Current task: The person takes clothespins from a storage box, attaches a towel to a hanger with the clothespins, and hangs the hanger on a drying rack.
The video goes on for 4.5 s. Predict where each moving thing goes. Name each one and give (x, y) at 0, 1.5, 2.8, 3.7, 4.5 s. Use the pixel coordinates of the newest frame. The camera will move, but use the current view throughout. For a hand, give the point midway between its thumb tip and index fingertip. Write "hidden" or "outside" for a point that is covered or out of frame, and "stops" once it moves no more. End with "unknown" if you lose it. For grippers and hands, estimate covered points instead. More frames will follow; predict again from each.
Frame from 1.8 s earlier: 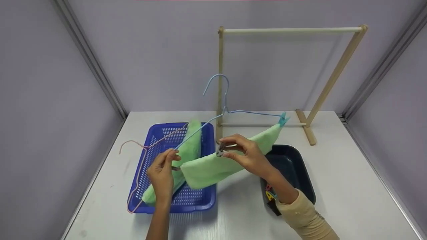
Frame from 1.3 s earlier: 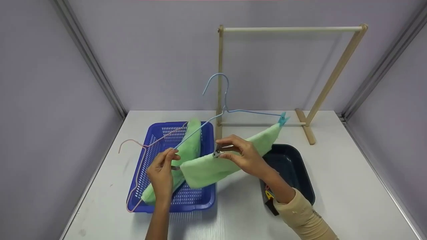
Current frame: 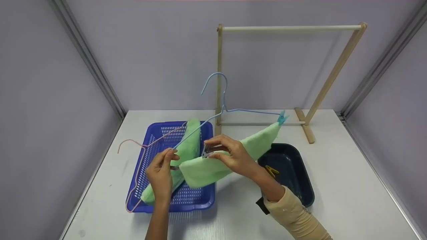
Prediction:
light green towel: (222, 168) (235, 154) stops
gray clothespin: (205, 153) (190, 158) (182, 161) stops
right hand: (206, 150) (190, 156) (180, 159) stops

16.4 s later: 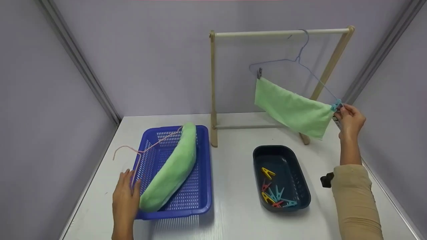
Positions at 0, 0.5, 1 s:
left hand: (134, 176) (129, 186) (138, 186)

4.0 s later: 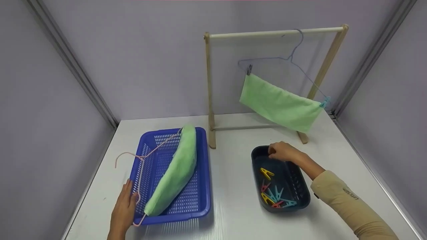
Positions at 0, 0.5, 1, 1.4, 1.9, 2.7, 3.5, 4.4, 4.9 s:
yellow clothespin: (266, 173) (266, 173) (266, 173) (266, 173) (267, 174) (266, 164) (272, 162) (278, 155) (280, 154)
right hand: (268, 156) (265, 162) (263, 165) (263, 168) (267, 174) (269, 165) (274, 160) (276, 152) (279, 150)

